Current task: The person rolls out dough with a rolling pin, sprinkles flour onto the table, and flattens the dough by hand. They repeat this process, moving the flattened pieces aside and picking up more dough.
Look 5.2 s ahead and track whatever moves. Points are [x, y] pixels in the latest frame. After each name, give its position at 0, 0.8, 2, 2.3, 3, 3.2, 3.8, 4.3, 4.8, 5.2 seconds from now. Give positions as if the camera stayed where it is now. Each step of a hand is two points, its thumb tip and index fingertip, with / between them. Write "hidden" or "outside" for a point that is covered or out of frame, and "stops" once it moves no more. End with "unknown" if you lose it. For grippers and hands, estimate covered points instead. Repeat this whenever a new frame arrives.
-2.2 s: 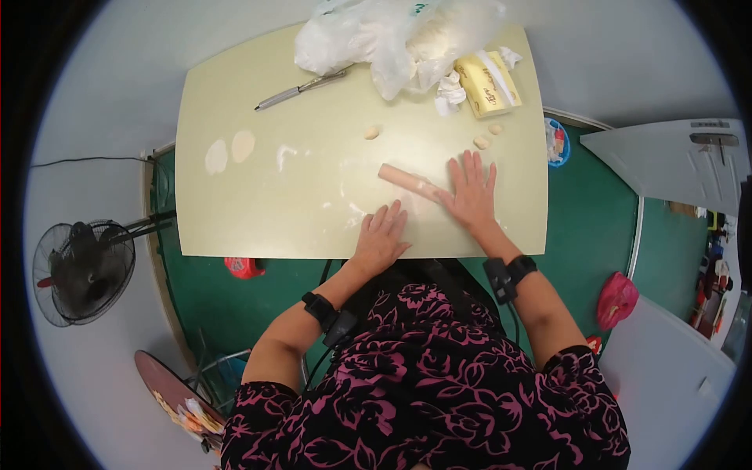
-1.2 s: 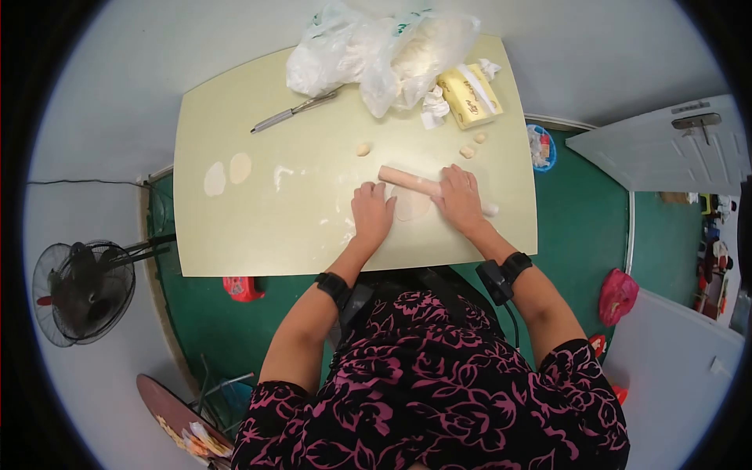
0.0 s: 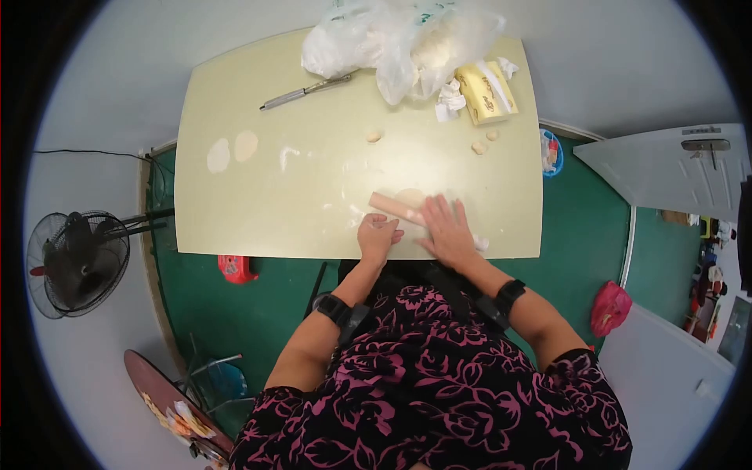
wooden rolling pin: [429, 221] [437, 193] [437, 225] [449, 204] [466, 195] [467, 195] [444, 211] [446, 200] [454, 183] [477, 197]
thin round dough wrapper: [409, 204] [412, 205] [415, 217] [417, 214] [400, 196] [396, 184] [425, 197] [422, 197] [425, 191] [410, 186]
left hand: [396, 220]/[386, 217] [399, 221]/[391, 217] [407, 254]/[409, 223] [409, 248]/[409, 222] [391, 188]/[385, 184] [395, 176]/[393, 165] [414, 247]/[414, 217] [414, 244]/[416, 215] [409, 223]/[404, 199] [424, 187]/[419, 186]
right hand: [419, 243]/[424, 208] [429, 202]/[438, 182] [420, 250]/[428, 214] [443, 208]/[457, 176] [463, 206]/[474, 192] [464, 206]/[475, 191] [442, 223]/[449, 200] [444, 207]/[459, 179] [456, 190]/[472, 166] [481, 212]/[491, 199]

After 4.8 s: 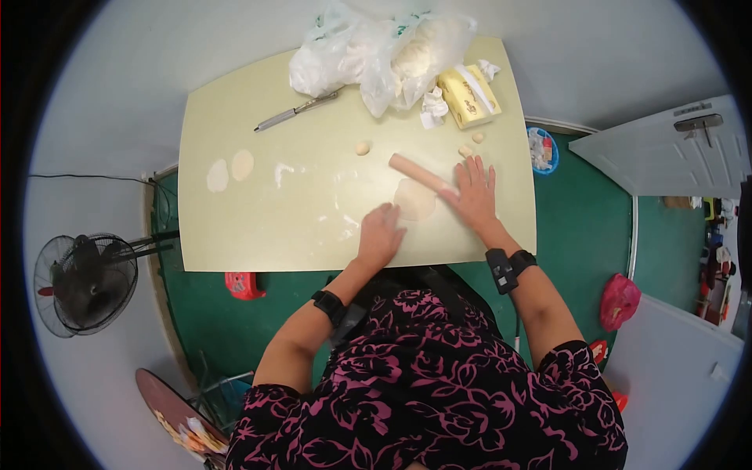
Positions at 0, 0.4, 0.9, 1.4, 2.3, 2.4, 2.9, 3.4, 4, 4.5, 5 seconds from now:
wooden rolling pin: [443, 188] [468, 201] [479, 195] [476, 195] stops
thin round dough wrapper: [415, 199] [401, 194] [288, 198] [229, 191] stops
small dough piece: [363, 148] [363, 148] [363, 148] [363, 148] [336, 213] [332, 210] [341, 226] [348, 222] [339, 221] [350, 226] [343, 223]
left hand: [403, 231]/[395, 207] [415, 194]/[410, 194] [282, 193]/[275, 192] [240, 200]/[231, 201] [341, 221]/[334, 208] [336, 214]/[329, 203] [350, 235]/[344, 222] [357, 225]/[346, 212] [343, 224]/[338, 214] [354, 231]/[342, 216] [350, 225]/[345, 214]
right hand: [445, 195]/[459, 170] [473, 214]/[481, 201] [483, 209]/[494, 195] [480, 211]/[492, 197] [476, 208]/[487, 192] stops

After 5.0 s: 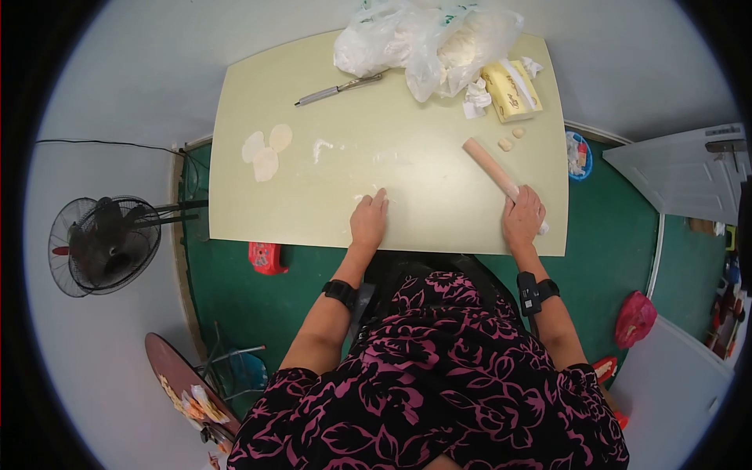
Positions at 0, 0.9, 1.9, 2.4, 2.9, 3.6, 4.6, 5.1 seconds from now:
wooden rolling pin: [509, 187] [510, 187] [455, 196] [450, 201] [447, 197] [459, 183] [445, 203] [448, 189]
small dough piece: [378, 202] hidden [434, 194] [429, 198] [429, 198] [434, 191] stops
left hand: [385, 205]/[381, 193] [390, 200]/[385, 182] [435, 222]/[433, 195] [418, 219]/[415, 201] [387, 198]/[385, 190] [433, 193]/[425, 186] [423, 196]/[409, 166] [425, 181]/[410, 151]
right hand: [510, 200]/[522, 187] [510, 200]/[522, 187] [464, 212]/[472, 194] [452, 219]/[457, 191] [450, 212]/[456, 182] [459, 203]/[470, 190] [451, 228]/[462, 197] [457, 194]/[471, 164]

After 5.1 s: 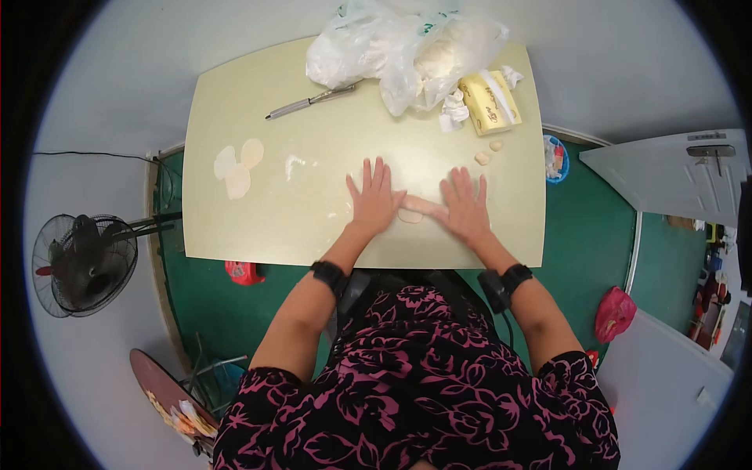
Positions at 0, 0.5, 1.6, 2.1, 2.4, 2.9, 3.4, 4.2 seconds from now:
wooden rolling pin: [423, 207] [426, 200] [461, 205] stops
small dough piece: [410, 214] [410, 214] [411, 214] [397, 196] hidden hidden hidden [335, 186]
left hand: [400, 198]/[384, 168] [393, 184]/[377, 165] [412, 214]/[408, 209] [377, 208]/[368, 175] [425, 222]/[412, 183] [404, 218]/[389, 178] [375, 201]/[366, 177] [335, 189]/[319, 186]
right hand: [433, 212]/[447, 180] [440, 216]/[449, 194] [462, 220]/[476, 208] stops

